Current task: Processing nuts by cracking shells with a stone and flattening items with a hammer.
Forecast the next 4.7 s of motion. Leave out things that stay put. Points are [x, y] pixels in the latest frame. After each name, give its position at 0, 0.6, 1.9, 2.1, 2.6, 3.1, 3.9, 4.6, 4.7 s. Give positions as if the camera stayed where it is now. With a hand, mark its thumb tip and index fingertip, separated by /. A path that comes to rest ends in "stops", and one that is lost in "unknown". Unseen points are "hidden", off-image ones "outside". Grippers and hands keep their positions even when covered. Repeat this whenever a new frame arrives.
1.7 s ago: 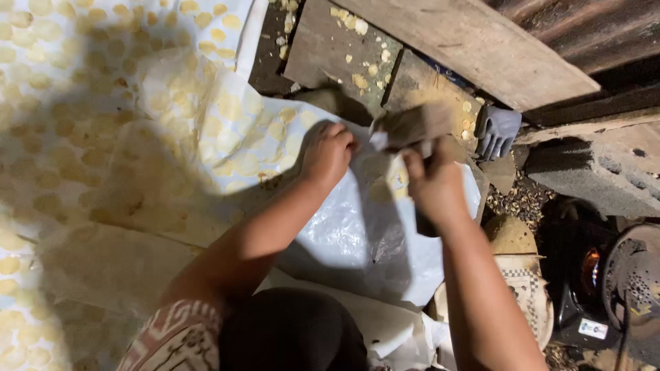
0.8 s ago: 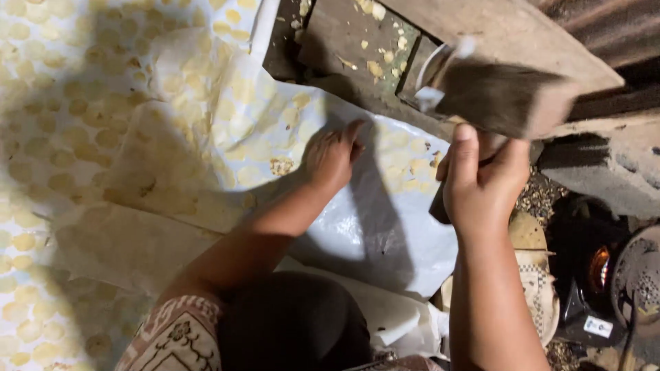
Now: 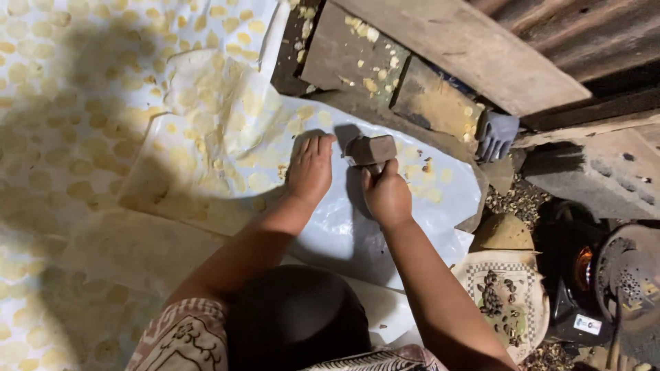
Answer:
metal hammer with brown handle: [373, 158] [382, 229] stops
perforated ladle with wooden handle: [622, 294] [622, 294] [614, 301] [642, 311] [632, 326] outside outside [637, 312] [637, 312]
left hand: [329, 150]/[332, 139] [277, 124]/[281, 115] [405, 286]/[423, 280] [377, 277]/[388, 274] [391, 299]/[405, 286] [400, 300]/[412, 291] [429, 346]/[447, 320] [492, 284]/[507, 283] [506, 281]/[518, 279]
right hand: [367, 170]/[389, 163] [386, 258]/[405, 240] [611, 343]/[606, 336] [625, 347]/[623, 340] [624, 361]/[632, 356] [641, 367]/outside [643, 365]/[655, 360] [527, 327]/[530, 314] [524, 337]/[527, 328]

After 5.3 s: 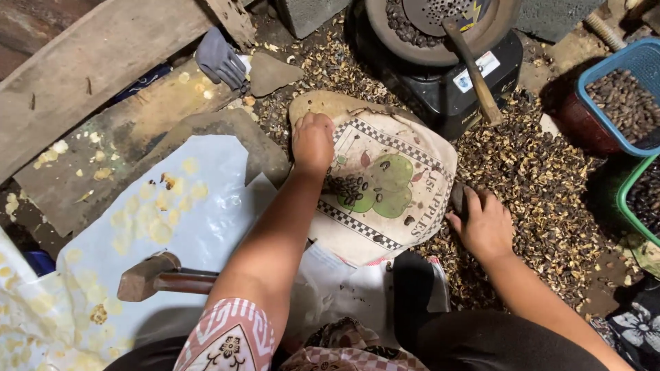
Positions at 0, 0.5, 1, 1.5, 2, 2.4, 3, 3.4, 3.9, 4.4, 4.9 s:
round grey stone: [464, 199] [477, 166] [407, 149] [393, 169] [382, 166] [363, 174] [373, 169] [374, 160] [378, 154] [368, 155] [372, 156]
left hand: [327, 128]/[327, 125] [327, 121]/[325, 119] [361, 187]/[352, 171] [376, 182]/[372, 170] [365, 178]/[362, 171] [355, 182]/[353, 165] [357, 175]/[356, 167] [361, 175]/[355, 161] [354, 170]/[351, 164] [345, 170]/[340, 154] [352, 160]/[355, 153]
right hand: [448, 215]/[469, 185] [485, 158]/[477, 149] [398, 164]/[412, 144] [391, 183]/[395, 158] [386, 181]/[390, 159] [368, 185]/[363, 160] [375, 182]/[377, 160] [380, 173]/[379, 148] [379, 166]/[383, 143] [373, 172]/[372, 147] [378, 168]/[381, 145]

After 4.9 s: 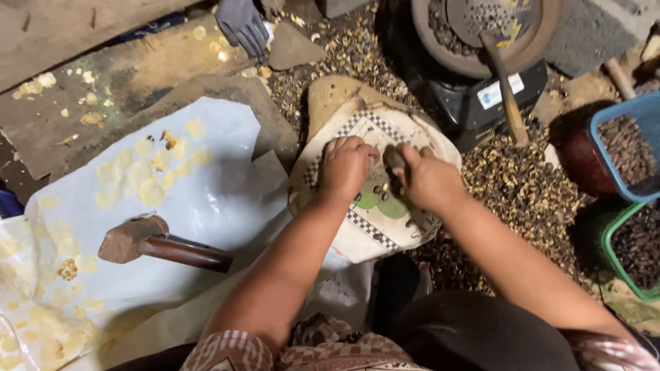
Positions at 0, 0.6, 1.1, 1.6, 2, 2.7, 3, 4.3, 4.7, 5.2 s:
round grey stone: [396, 159] [390, 144] [374, 142] [373, 138] [371, 136] [366, 138] [398, 136] [430, 146] stops
left hand: [373, 158]/[378, 152] [357, 166]/[355, 158] [351, 164]/[349, 153] [353, 168]/[349, 163] [348, 151]/[345, 145] [355, 167]/[357, 165] [373, 146]/[371, 121] [355, 150]/[359, 142] [338, 148]/[345, 151] [362, 148]/[368, 145]
right hand: [399, 172]/[406, 149] [387, 157]/[395, 133] [375, 159]/[377, 134] [372, 148]/[374, 125] [369, 155]/[372, 129] [367, 151]/[368, 126] [396, 147]/[405, 123] [389, 162]/[386, 152] [407, 175]/[412, 173] [397, 193]/[392, 184]

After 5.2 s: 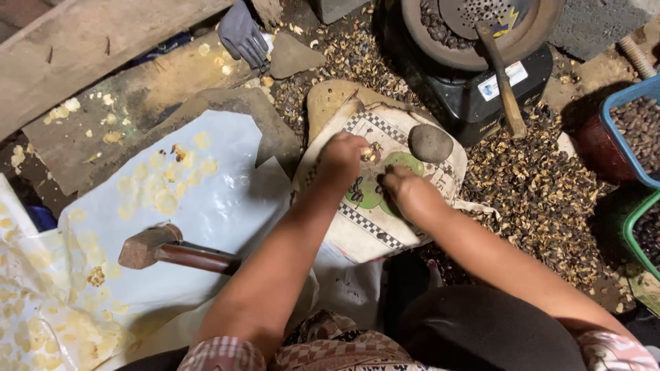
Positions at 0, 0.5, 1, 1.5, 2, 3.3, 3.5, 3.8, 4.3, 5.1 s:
metal hammer with brown handle: [172, 253] [172, 253] [172, 253] [172, 253] [172, 253] [57, 192] [86, 202] outside [54, 204] [96, 219]
handful of pale shelled kernels: [367, 156] [359, 169] [351, 183] [342, 196] outside hidden hidden hidden hidden hidden
left hand: [357, 149]/[363, 145] [344, 155]/[346, 153] [329, 173]/[338, 178] [339, 174]/[350, 175] outside [82, 265]/[75, 256] [92, 250]/[88, 239] [81, 218]/[65, 203] [75, 270]/[68, 261] [68, 274]/[52, 265]
right hand: [395, 191]/[390, 182] [380, 161]/[375, 154] [367, 160]/[366, 155] [372, 183]/[374, 161] [173, 273]/[176, 241] [51, 213]/[66, 190] [80, 219]/[92, 198] outside [41, 222]/[65, 201] [89, 235]/[102, 213]

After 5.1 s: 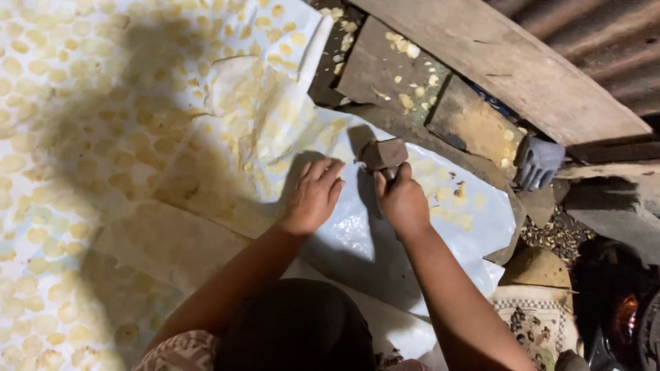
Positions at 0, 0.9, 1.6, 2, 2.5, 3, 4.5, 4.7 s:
metal hammer with brown handle: [385, 162] [366, 166] [407, 157] [380, 190] [436, 172] [357, 185] [429, 245] [429, 245]
left hand: [337, 177]/[340, 161] [315, 169]/[322, 149] [358, 189]/[357, 182] [329, 193]/[332, 181] [338, 190]/[340, 179] [282, 182]/[280, 160] unknown
right hand: [378, 171]/[400, 167] [366, 179]/[384, 177] [399, 175]/[412, 180] [375, 203]/[397, 198] [418, 194]/[427, 192] [355, 200]/[376, 194] outside outside

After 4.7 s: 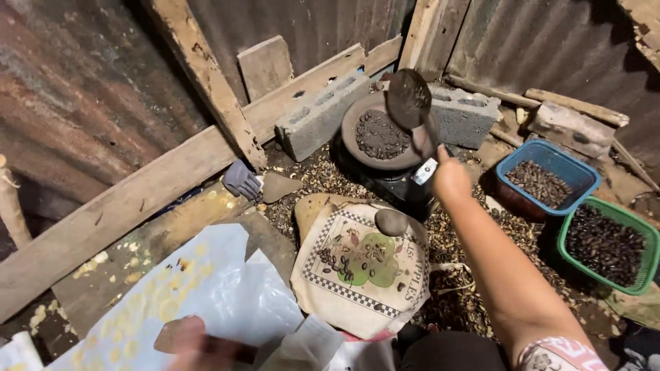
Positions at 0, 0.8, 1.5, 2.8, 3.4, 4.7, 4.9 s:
perforated ladle with wooden handle: [425, 122] [410, 127] [404, 140] [401, 147] stops
round grey stone: [391, 222] [391, 222] [391, 222] [391, 222] [387, 221] [365, 248] [379, 246]
left hand: [256, 361]/[240, 338] [268, 369]/[279, 351] [272, 369]/[281, 348] [285, 312]/[292, 299] [360, 283]/[350, 249] [346, 255]/[344, 247] [351, 253]/[348, 246]
right hand: [437, 170]/[438, 146] [430, 170]/[429, 154] [417, 172]/[412, 167] [355, 249]/[343, 242] [385, 238]/[376, 214] [362, 257]/[356, 238] [370, 245]/[378, 230]

